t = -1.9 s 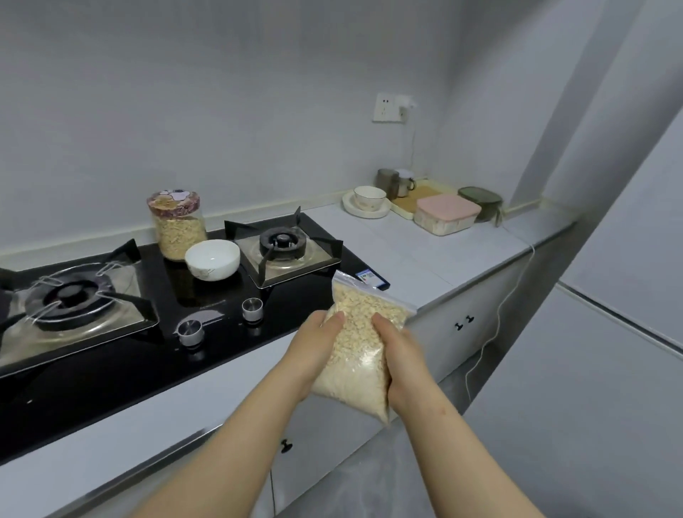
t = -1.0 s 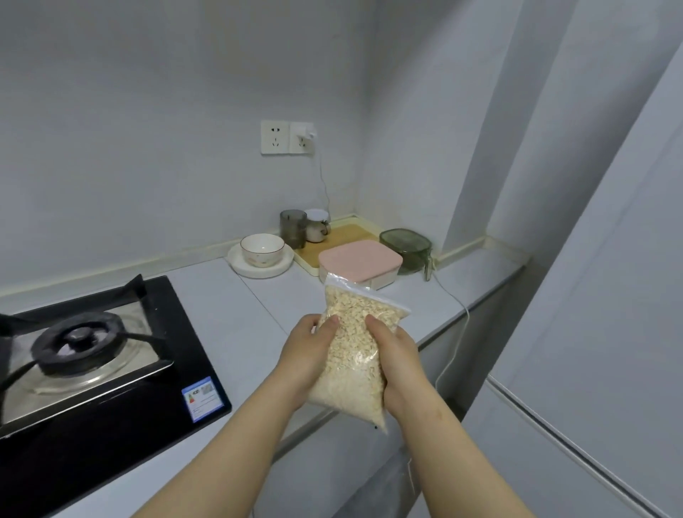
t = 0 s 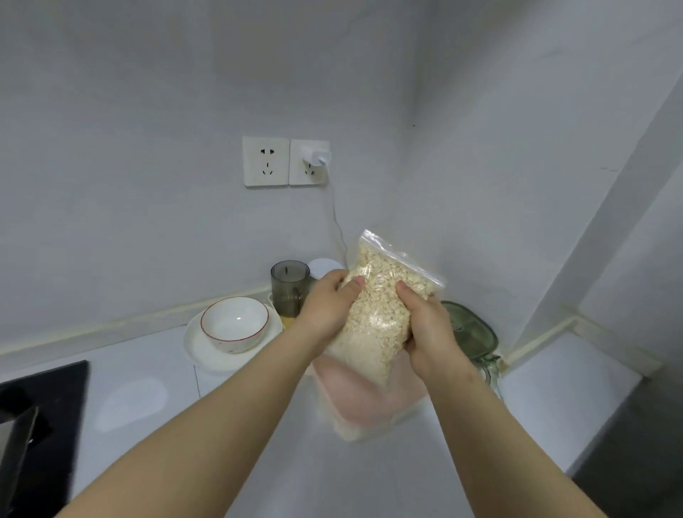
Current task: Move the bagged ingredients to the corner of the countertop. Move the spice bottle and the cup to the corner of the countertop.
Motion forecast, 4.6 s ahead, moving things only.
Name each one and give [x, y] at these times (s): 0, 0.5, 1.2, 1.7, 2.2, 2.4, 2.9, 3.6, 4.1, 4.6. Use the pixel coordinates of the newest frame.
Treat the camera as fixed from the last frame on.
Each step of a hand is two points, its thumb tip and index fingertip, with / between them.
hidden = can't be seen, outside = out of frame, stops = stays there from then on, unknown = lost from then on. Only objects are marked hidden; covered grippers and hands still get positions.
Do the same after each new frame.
clear zip bag of oats: [379, 310] [403, 264] [399, 265] [395, 264] [397, 264] [399, 265] [399, 265] [399, 265] [399, 265] hidden
left hand: [361, 273]/[365, 276] [350, 247]/[353, 250] [367, 269]/[369, 264] [365, 280]/[368, 274] [370, 276]/[371, 270] [371, 269]/[372, 265] [330, 293]/[334, 288] [231, 431]/[243, 425] outside unknown
right hand: [393, 284]/[394, 280] [411, 239]/[418, 236] [405, 250]/[417, 250] [401, 253]/[409, 253] [391, 269]/[404, 273] [394, 266]/[403, 271] [371, 295]/[371, 301] [309, 433]/[307, 435] outside unknown

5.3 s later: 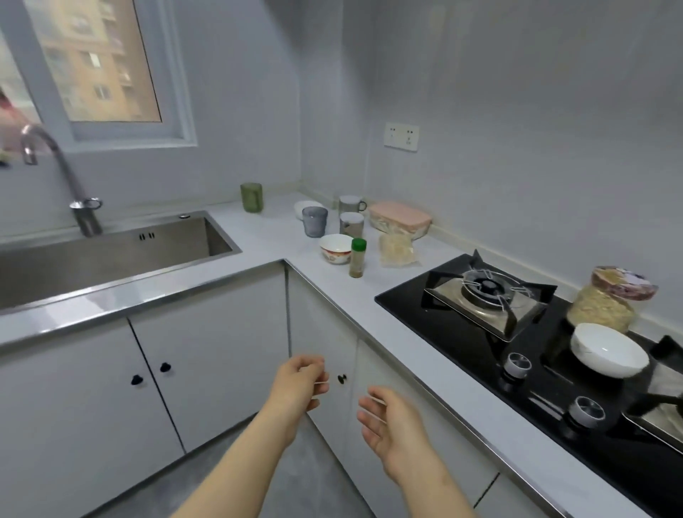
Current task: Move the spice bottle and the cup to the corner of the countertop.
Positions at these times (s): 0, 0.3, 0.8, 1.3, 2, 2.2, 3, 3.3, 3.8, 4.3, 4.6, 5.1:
spice bottle with green cap: [357, 258] [357, 258] [357, 258] [357, 258] [369, 256] [372, 245] [384, 232] [388, 228] [407, 219] [432, 243] [470, 279] outside
clear handled cup with white lid: [351, 225] [351, 225] [351, 225] [351, 225] [351, 225] [351, 225] [351, 225] [359, 222] [376, 196] [413, 225] [456, 251] [620, 392]
left hand: [320, 362]/[327, 363] [302, 312]/[306, 311] [322, 256]/[327, 254] [324, 257]/[321, 262] [317, 260]/[317, 255] [306, 243]/[309, 241] [347, 227]/[345, 227] [350, 218]/[350, 220] [365, 188]/[367, 188] [396, 216]/[397, 214] [433, 242]/[438, 240] [609, 359]/[600, 379]
right hand: [369, 390]/[362, 390] [339, 330]/[334, 330] [358, 269]/[357, 269] [347, 267]/[367, 261] [351, 262]/[358, 258] [358, 247]/[365, 245] [370, 230]/[376, 230] [375, 231]/[380, 228] [393, 214]/[399, 218] [418, 236]/[426, 238] [453, 267]/[467, 270] [655, 444]/outside

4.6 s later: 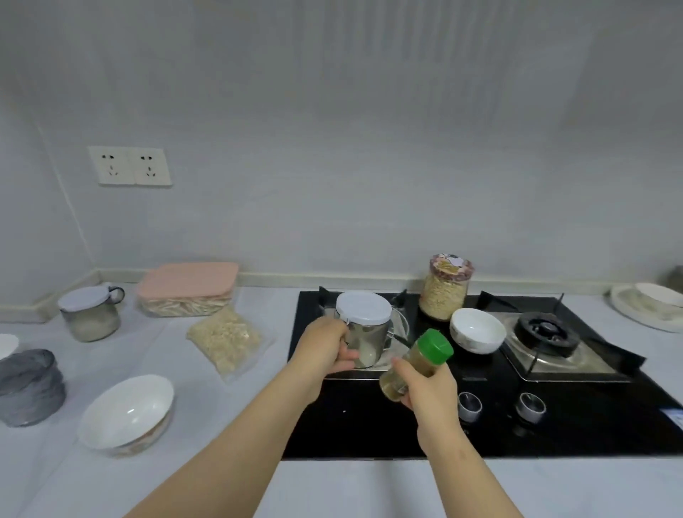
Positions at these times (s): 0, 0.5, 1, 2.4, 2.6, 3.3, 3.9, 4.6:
spice bottle with green cap: [418, 363] outside outside outside outside outside outside outside
clear handled cup with white lid: [363, 327] [632, 409] outside outside outside outside outside outside
left hand: [342, 336]/[351, 333] [616, 390]/[635, 419] outside outside outside outside outside outside
right hand: [388, 358]/[403, 351] outside outside outside outside outside outside outside

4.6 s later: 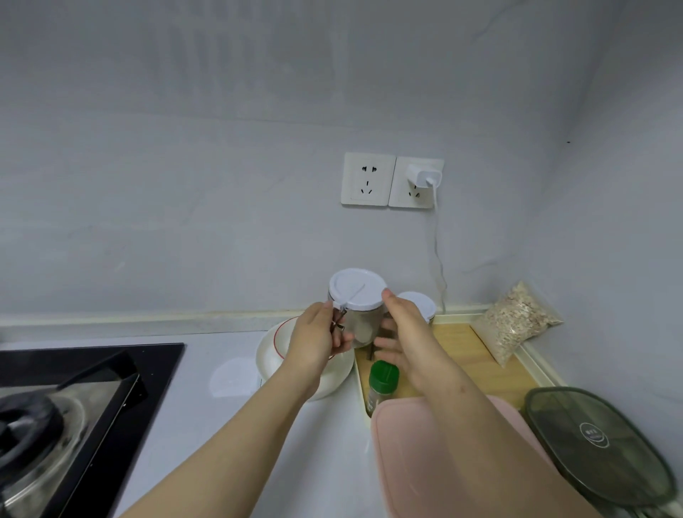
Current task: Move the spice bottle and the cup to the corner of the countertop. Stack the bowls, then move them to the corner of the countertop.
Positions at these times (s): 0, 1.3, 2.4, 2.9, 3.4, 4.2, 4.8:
clear handled cup with white lid: [357, 304] [348, 309] [456, 319] [450, 312] [459, 312] hidden hidden
left hand: [325, 305]/[340, 318] [349, 290]/[353, 311] [418, 327]/[405, 297] [410, 324]/[400, 294] [360, 292]/[354, 263] outside unknown
right hand: [380, 290]/[376, 299] [377, 304]/[369, 325] [470, 337]/[461, 339] [457, 324]/[452, 325] [407, 282]/[421, 273] outside unknown

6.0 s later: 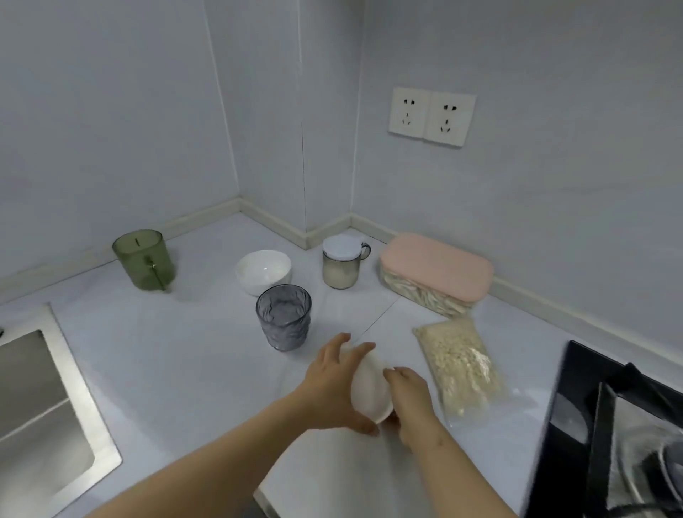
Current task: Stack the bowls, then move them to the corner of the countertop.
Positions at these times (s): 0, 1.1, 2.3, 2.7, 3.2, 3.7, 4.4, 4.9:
white bowl with red-orange pattern: [370, 388] [352, 316] [387, 304] [461, 318] [457, 324] [410, 311] [381, 336] [381, 339]
white bowl with grey floral pattern: [264, 271] [279, 269] [303, 223] [363, 297] [381, 350] [374, 359] stops
left hand: [376, 430]/[374, 338] [276, 251]/[272, 241] [284, 237]/[282, 235] [345, 300]/[341, 294] [356, 353]/[352, 340] [346, 303]/[345, 304] [340, 332]/[356, 337] [344, 332]/[356, 323]
right hand: [387, 371]/[378, 374] [376, 310]/[369, 314] [404, 325]/[403, 319] [475, 345]/[477, 340] [474, 350]/[472, 342] [432, 335]/[428, 328] [412, 348]/[409, 347] [410, 350]/[409, 339]

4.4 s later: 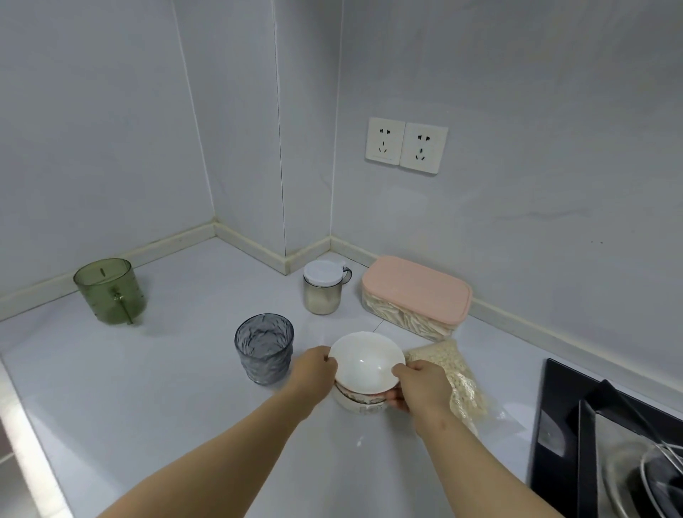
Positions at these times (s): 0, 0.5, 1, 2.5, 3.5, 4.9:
white bowl with grey floral pattern: [361, 399] [361, 399] [375, 412] hidden hidden hidden
left hand: [324, 363]/[341, 368] [328, 363]/[339, 352] [336, 377]/[336, 362] unknown

